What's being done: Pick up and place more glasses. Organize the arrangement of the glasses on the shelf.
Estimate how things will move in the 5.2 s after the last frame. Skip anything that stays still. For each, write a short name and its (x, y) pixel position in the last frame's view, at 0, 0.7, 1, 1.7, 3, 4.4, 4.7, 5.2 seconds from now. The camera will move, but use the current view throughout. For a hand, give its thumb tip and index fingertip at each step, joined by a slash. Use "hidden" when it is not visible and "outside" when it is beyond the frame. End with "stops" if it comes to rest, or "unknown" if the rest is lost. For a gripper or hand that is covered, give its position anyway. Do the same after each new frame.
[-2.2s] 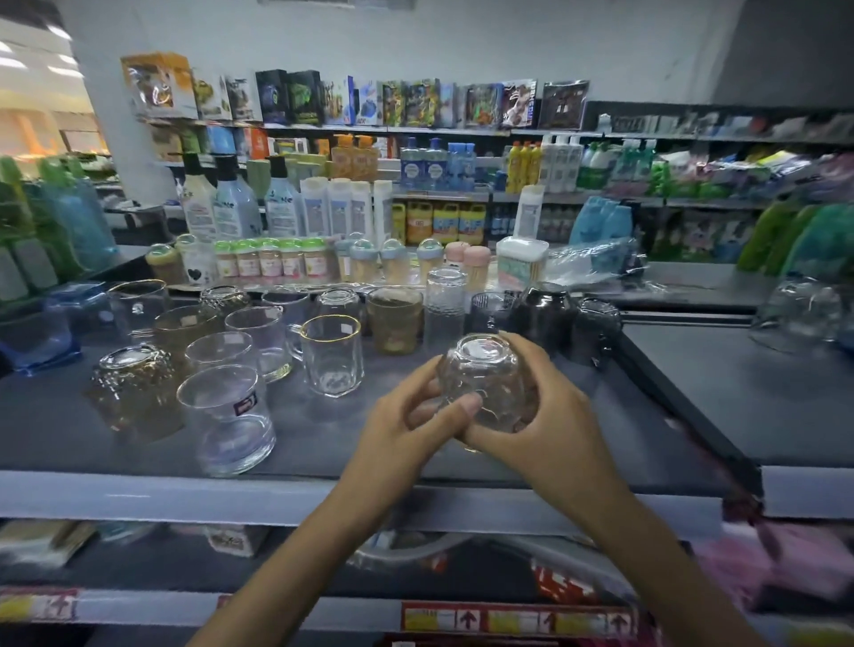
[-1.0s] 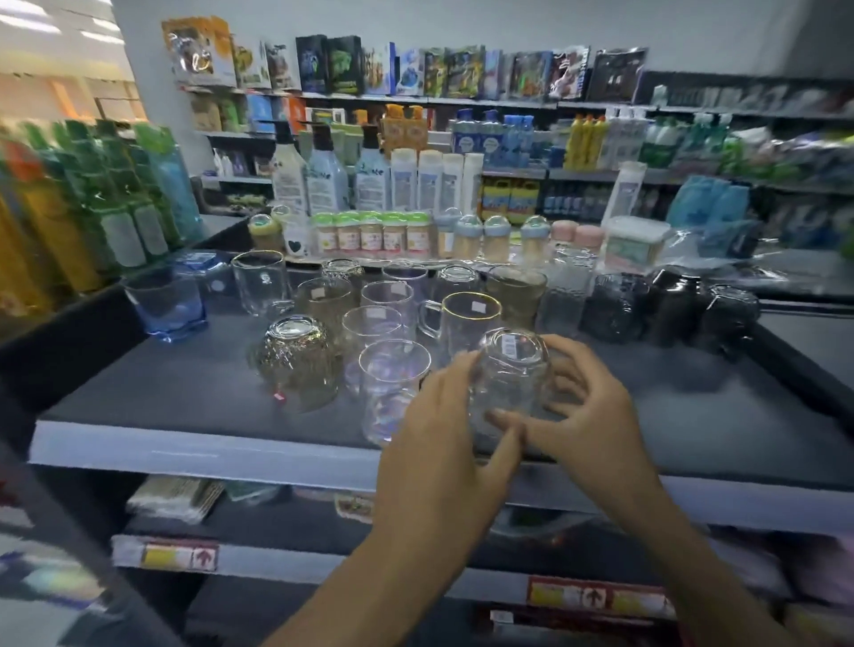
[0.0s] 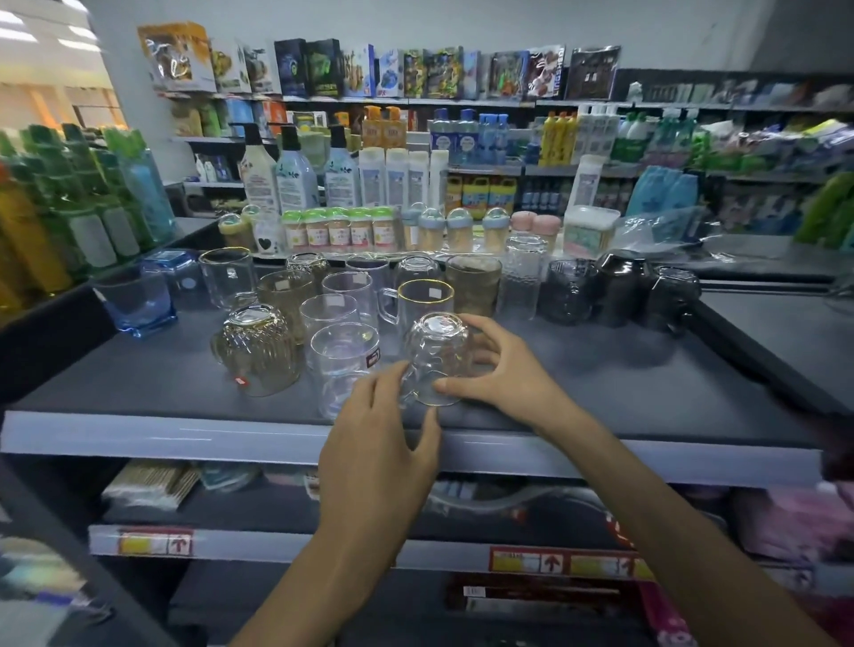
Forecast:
clear faceted tumbler: outside outside outside outside (619, 371) (548, 374) (557, 357) (512, 376)
tall textured clear glass: hidden outside outside outside (722, 313) (534, 292) stops
left hand: (435, 411)/(410, 359) outside outside outside (673, 407)/(610, 337) (587, 402)/(535, 336) (607, 384)/(536, 313) (583, 413)/(488, 325)
right hand: (438, 391)/(453, 320) outside outside outside (725, 296)/(737, 267) (521, 289)/(551, 248) (575, 309)/(584, 266) (560, 366)/(550, 329)

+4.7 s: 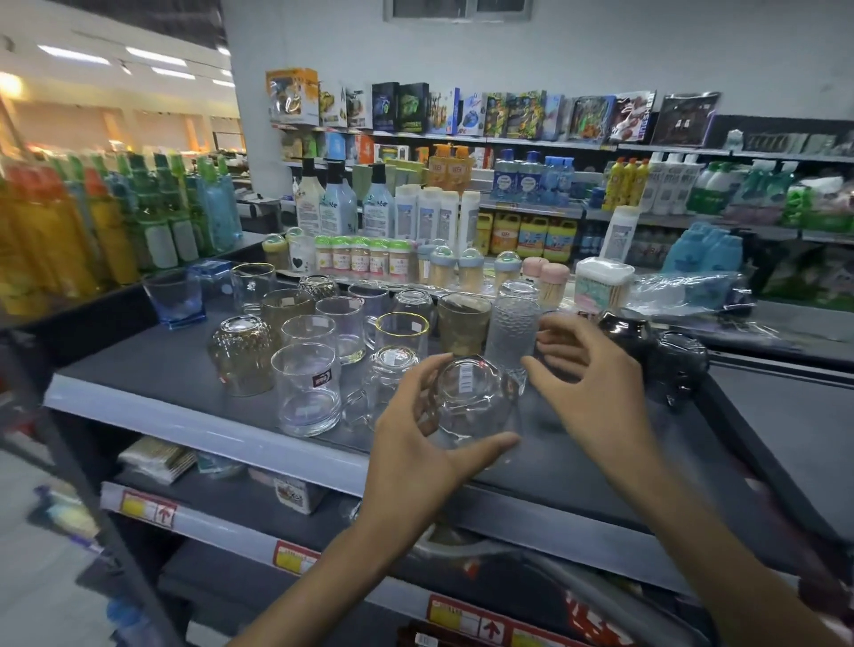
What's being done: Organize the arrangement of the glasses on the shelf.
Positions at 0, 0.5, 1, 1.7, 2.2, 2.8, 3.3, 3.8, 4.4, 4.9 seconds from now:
clear faceted tumbler: (474, 407) (395, 416) (155, 359) (195, 314) (396, 398) (462, 393) (451, 371) (454, 360) (483, 390) (480, 395)
left hand: (514, 444)/(459, 360) (445, 465)/(375, 364) (159, 396)/(144, 326) (173, 314)/(227, 291) (382, 418)/(398, 333) (380, 433)/(379, 374) (412, 428)/(406, 367) (434, 408)/(390, 329) (427, 428)/(384, 351) (426, 415)/(382, 334)
right hand: (523, 363)/(539, 321) (449, 415)/(436, 377) (189, 391)/(182, 344) (146, 354)/(214, 282) unknown

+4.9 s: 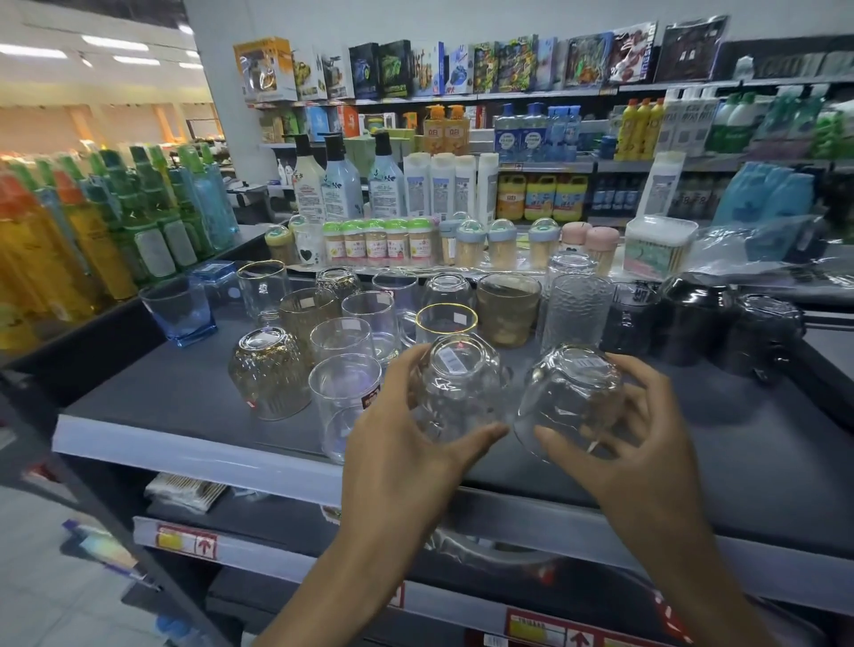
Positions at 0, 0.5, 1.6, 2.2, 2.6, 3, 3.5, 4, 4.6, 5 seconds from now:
clear glass mug with gold rim and barcode on base: (458, 387) (172, 329) (206, 330) (211, 325) stops
clear faceted tumbler: (570, 403) (460, 398) (435, 401) (430, 394) (482, 399) (496, 403) (466, 377) (458, 359) (451, 351) (435, 336)
clear paneled mug with gold rim: (446, 327) (446, 327) (446, 327) (446, 327) (446, 345) (457, 340) (247, 253) (148, 368) (171, 368) (171, 370)
left hand: (513, 438)/(446, 343) (191, 379)/(139, 283) (230, 343)/(192, 305) (196, 324)/(161, 283) (437, 364)/(455, 279) (454, 367)/(474, 300) (256, 286)/(242, 182) (156, 385)/(151, 316) (182, 382)/(173, 324) (137, 377)/(134, 328)
right hand: (530, 441)/(597, 358) (417, 442)/(481, 363) (383, 426)/(448, 362) (378, 432)/(452, 356) (437, 431)/(502, 363) (447, 430)/(514, 367) (429, 404)/(487, 342) (425, 383)/(476, 328) (417, 372)/(466, 320) (395, 358)/(456, 306)

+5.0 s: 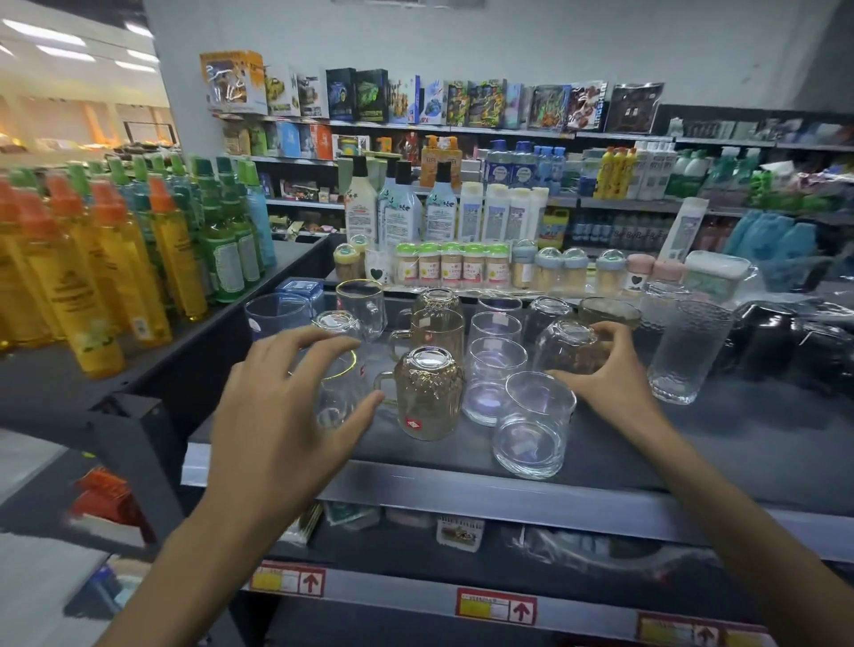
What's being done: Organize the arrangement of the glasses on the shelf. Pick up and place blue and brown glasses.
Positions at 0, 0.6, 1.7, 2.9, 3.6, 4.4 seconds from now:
blue tumbler with round white sticker: hidden hidden outside outside outside (725, 476)
amber brown tumbler: hidden hidden outside outside outside (641, 360)
left hand: (374, 397)/(352, 347) (566, 453)/(555, 400) outside outside outside/(791, 439) (729, 469)/(682, 427)
right hand: (540, 376)/(589, 328) (594, 397)/(635, 347) outside outside outside (665, 399)/(663, 329)

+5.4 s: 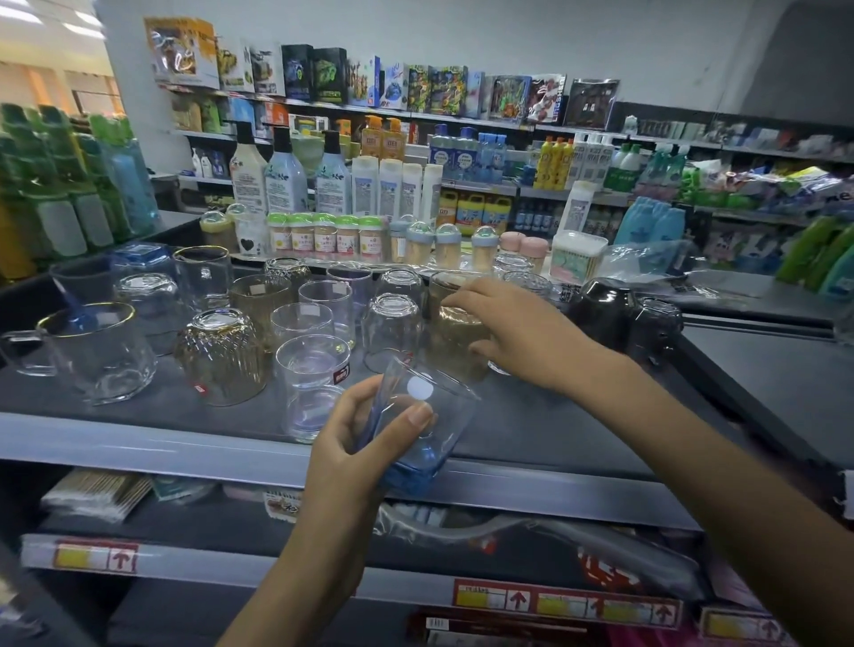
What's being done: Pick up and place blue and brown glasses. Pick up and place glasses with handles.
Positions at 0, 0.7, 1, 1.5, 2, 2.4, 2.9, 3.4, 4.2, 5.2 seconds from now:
blue tumbler with round white sticker: (418, 427) (452, 414) (319, 425) outside outside (27, 321) (36, 321) stops
left hand: (429, 426)/(411, 383) (469, 434)/(427, 371) (343, 452)/(278, 361) outside outside (25, 325)/(25, 283) outside (153, 400)/(154, 343) outside outside
right hand: (474, 347)/(449, 303) (449, 486)/(495, 338) (324, 508)/(349, 349) outside outside outside outside (231, 409)/(284, 348) outside outside

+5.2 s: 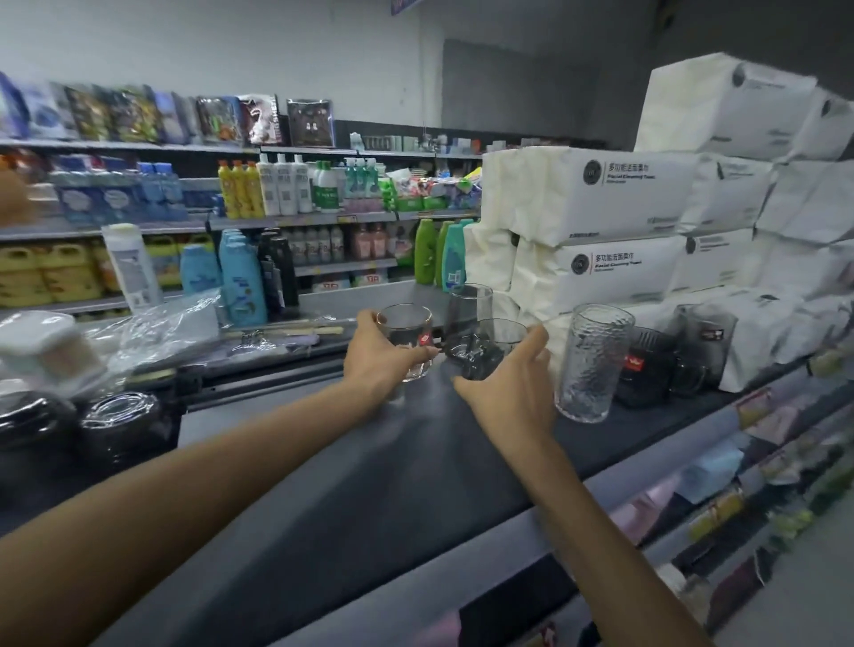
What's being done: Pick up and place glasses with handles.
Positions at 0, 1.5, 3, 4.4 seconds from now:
smoky gray glass mug: (496, 350) outside hidden hidden
right hand: (449, 369)/(531, 328) outside unknown

